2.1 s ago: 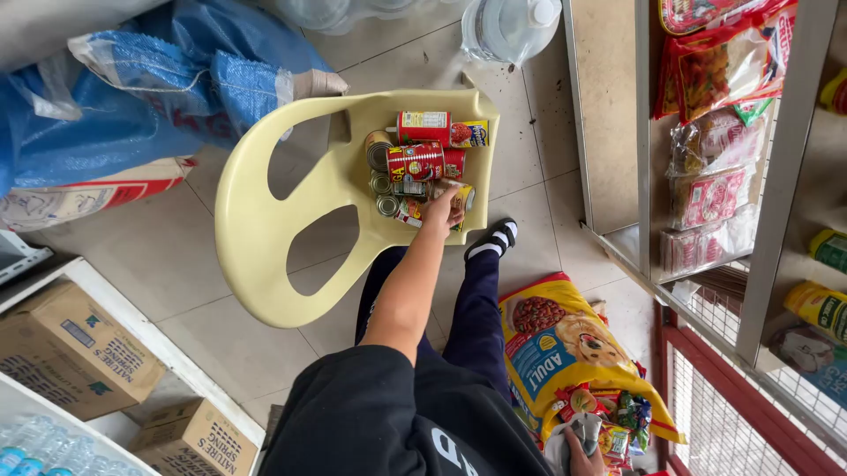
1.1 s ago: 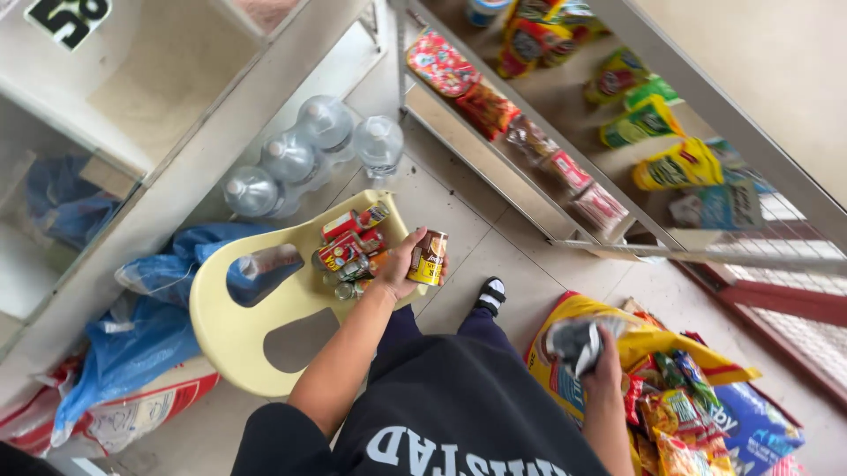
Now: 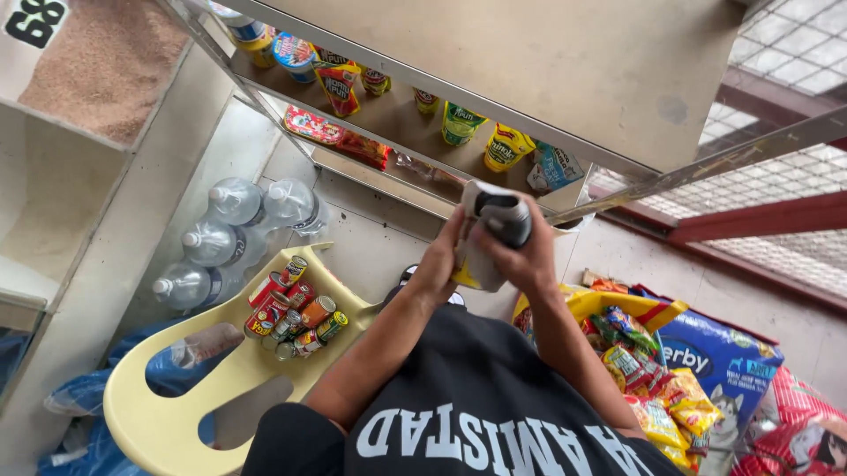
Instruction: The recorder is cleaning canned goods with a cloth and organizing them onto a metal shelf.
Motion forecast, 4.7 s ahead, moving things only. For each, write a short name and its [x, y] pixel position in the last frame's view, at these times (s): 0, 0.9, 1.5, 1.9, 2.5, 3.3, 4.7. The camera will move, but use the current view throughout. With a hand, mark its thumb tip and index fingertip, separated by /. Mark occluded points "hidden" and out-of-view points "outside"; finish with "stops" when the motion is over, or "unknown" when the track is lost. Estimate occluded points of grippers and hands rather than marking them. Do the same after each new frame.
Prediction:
yellow and brown food can: [467, 268] [456, 248] [451, 245] [447, 243] [431, 225] hidden [429, 242]
grey and white cloth: [495, 227] [489, 208] [473, 197] [474, 191] [479, 162] [462, 166] [458, 205]
left hand: [456, 201]/[492, 217] [458, 184]/[490, 201] [459, 242]/[481, 202] [462, 176]/[475, 211] [461, 159]/[489, 180] [460, 164]/[487, 189] [441, 174]/[439, 218]
right hand: [467, 237]/[494, 198] [478, 213]/[495, 187] [441, 224]/[488, 176] [447, 207]/[486, 163] [433, 193]/[497, 155] [417, 215]/[476, 161] [434, 223]/[464, 195]

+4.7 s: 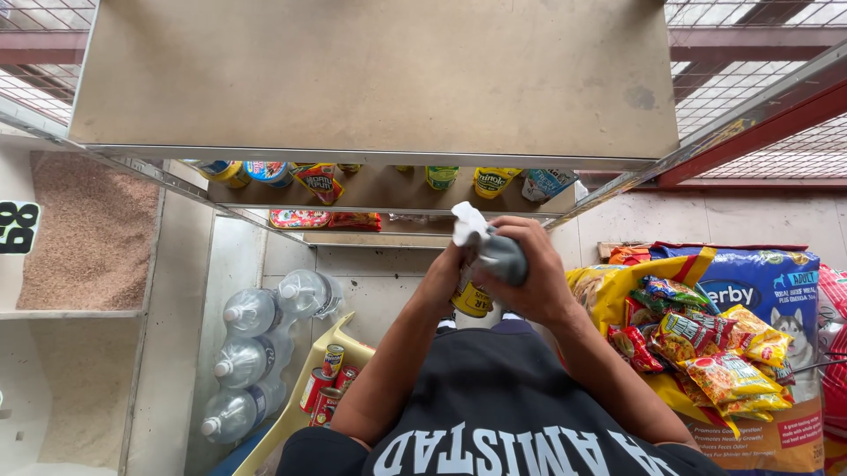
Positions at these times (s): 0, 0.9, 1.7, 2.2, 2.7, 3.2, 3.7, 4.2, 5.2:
yellow and brown food can: [474, 291] [466, 279] [467, 287] [474, 286] [481, 285] [485, 271] [489, 256] [474, 261] [447, 271]
grey and white cloth: [490, 247] [499, 259] [495, 252] [476, 258] [501, 243] [484, 256] [555, 202] [514, 253] [463, 233]
left hand: [461, 223]/[474, 264] [433, 220]/[487, 235] [455, 215]/[494, 230] [460, 232]/[492, 258] [468, 240]/[489, 243] [472, 239]/[482, 236] [477, 237]/[490, 221] [496, 239]/[507, 240] [431, 211]/[454, 228]
right hand: [473, 272]/[492, 236] [505, 306]/[478, 229] [467, 274]/[494, 220] [464, 304]/[474, 231] [481, 262]/[495, 219] [480, 307]/[480, 219] [559, 245]/[557, 182] [514, 306]/[514, 221] [452, 278]/[462, 206]

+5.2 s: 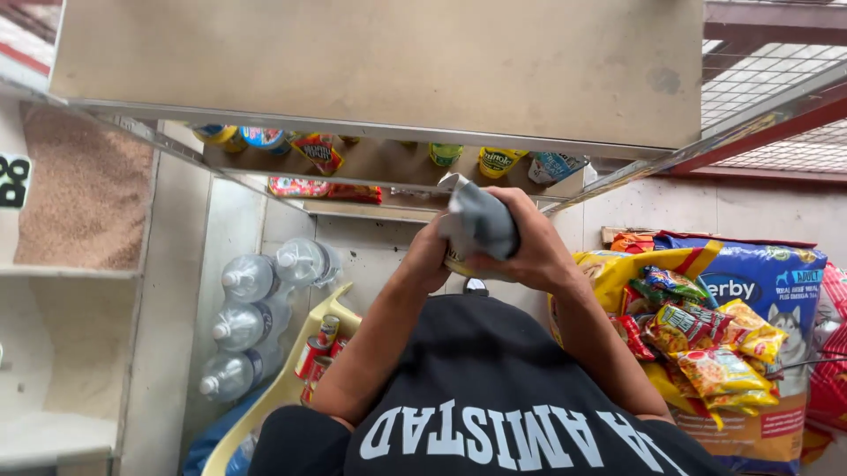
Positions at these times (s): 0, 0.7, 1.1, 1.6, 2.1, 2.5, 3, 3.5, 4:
yellow and brown food can: [458, 258] [451, 247] [476, 245] [492, 244] [508, 242] [511, 253] [498, 272] [519, 278] [507, 259]
grey and white cloth: [479, 221] [493, 221] [522, 212] [518, 241] [585, 200] [559, 213] [532, 240] [553, 229] [549, 233]
left hand: [446, 196]/[468, 215] [469, 201]/[475, 205] [480, 195]/[499, 209] [494, 209]/[511, 208] [490, 200]/[521, 219] [492, 209]/[527, 216] [503, 226]/[508, 219] [523, 237]/[522, 227] [487, 210]/[530, 234]
right hand: [465, 266]/[480, 193] [459, 234]/[497, 204] [495, 224]/[521, 205] [496, 295]/[531, 200] [592, 222]/[592, 195] [517, 256]/[545, 221] [509, 302]/[534, 206] [511, 265]/[539, 219] [516, 304]/[535, 221]

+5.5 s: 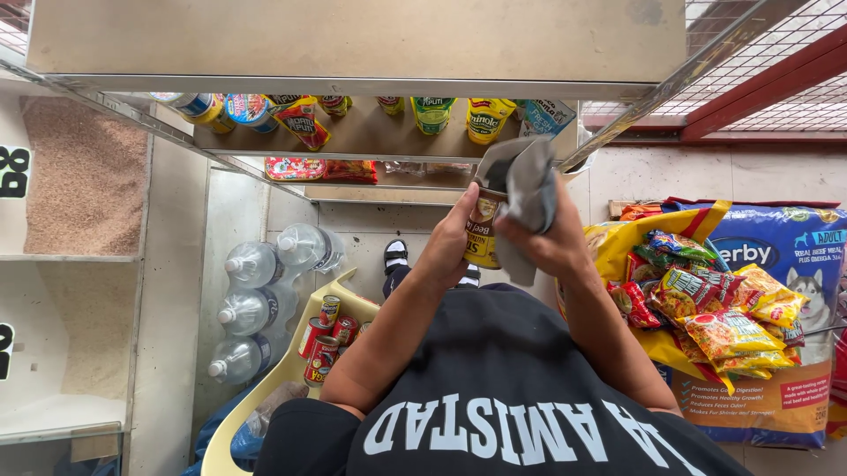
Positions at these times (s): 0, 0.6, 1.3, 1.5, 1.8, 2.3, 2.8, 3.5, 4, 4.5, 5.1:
yellow and brown food can: [484, 231] [476, 236] [489, 233] [493, 238] [485, 235] [482, 228] [465, 224] [480, 236] [479, 235] [498, 231] [483, 218]
grey and white cloth: [521, 196] [501, 204] [515, 198] [535, 175] [507, 181] [545, 170] [491, 217] [510, 197] [509, 200] [542, 174] [512, 196]
left hand: [468, 184]/[500, 192] [477, 185]/[487, 195] [464, 187]/[487, 195] [468, 195]/[485, 205] [464, 190]/[479, 197] [460, 185]/[485, 190] [450, 173]/[489, 186] [467, 178]/[501, 181] [470, 173]/[495, 174] [501, 184]/[503, 178] [466, 159]/[503, 174]
right hand: [482, 227]/[512, 176] [472, 269]/[501, 159] [479, 253]/[511, 171] [489, 213]/[522, 167] [470, 219]/[499, 169] [557, 169]/[549, 160] [482, 265]/[494, 188] [486, 244]/[510, 178] [480, 240]/[509, 166] [514, 196]/[539, 173] [482, 245]/[514, 166]

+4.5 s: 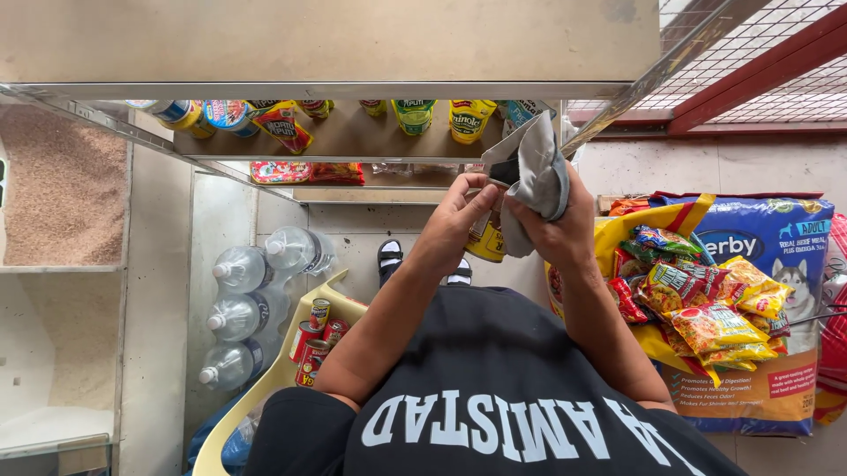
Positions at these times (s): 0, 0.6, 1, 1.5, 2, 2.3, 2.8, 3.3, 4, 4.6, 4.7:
yellow and brown food can: [488, 234] [473, 221] [483, 241] [511, 230] [492, 226] [496, 226] [514, 223] [513, 242] [494, 220] [496, 219] [506, 214]
grey and white cloth: [529, 176] [501, 199] [514, 202] [553, 173] [529, 189] [531, 193] [551, 197] [560, 192] [536, 230] [554, 248] [558, 247]
left hand: [489, 187]/[492, 181] [453, 163]/[492, 176] [472, 173]/[493, 182] [509, 200]/[501, 186] [496, 178]/[511, 187] [500, 173]/[513, 190] [516, 177]/[527, 186] [530, 194]/[535, 185] [530, 251]/[523, 207] [536, 247]/[532, 184] [536, 244]/[534, 183]
right hand: [503, 199]/[527, 175] [472, 249]/[502, 169] [483, 239]/[506, 174] [528, 185]/[544, 177] [495, 233]/[533, 157] [493, 235]/[526, 162] [501, 247]/[556, 165] [531, 205]/[555, 185] [505, 263]/[520, 205] [526, 275]/[532, 237] [531, 269]/[538, 230]

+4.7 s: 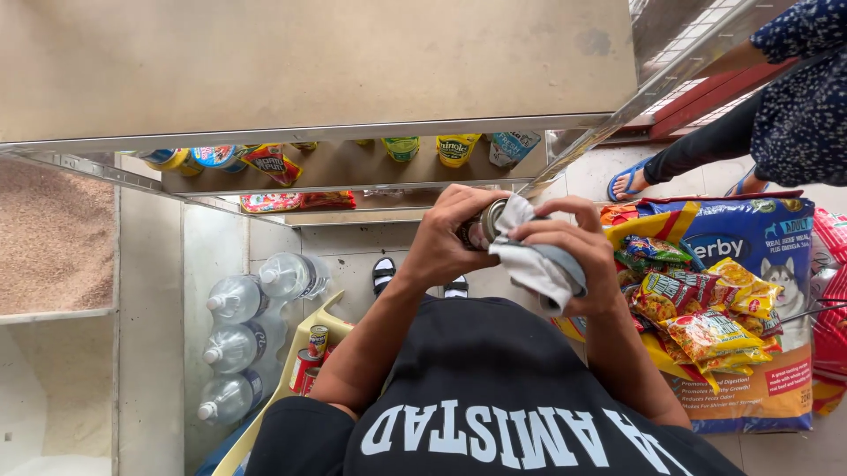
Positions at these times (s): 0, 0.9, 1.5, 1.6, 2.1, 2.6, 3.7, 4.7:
yellow and brown food can: [484, 227] [492, 225] [470, 215] [465, 209] [454, 177] [431, 189] [437, 189] [430, 187]
grey and white cloth: [536, 258] [544, 233] [546, 220] [539, 221] [539, 203] [439, 231] [446, 207] [439, 227]
left hand: [515, 255]/[509, 196] [519, 245]/[506, 189] [503, 244]/[478, 189] [498, 242]/[472, 180] [436, 200]/[430, 169] [461, 233]/[464, 177] [458, 228]/[460, 177] [453, 227]/[458, 172]
right hand: [511, 281]/[516, 242] [522, 242]/[526, 217] [555, 219]/[555, 216] [547, 216]/[550, 212] [558, 211]/[550, 208] [410, 249]/[423, 210] [426, 230]/[437, 197] [427, 237]/[429, 216]

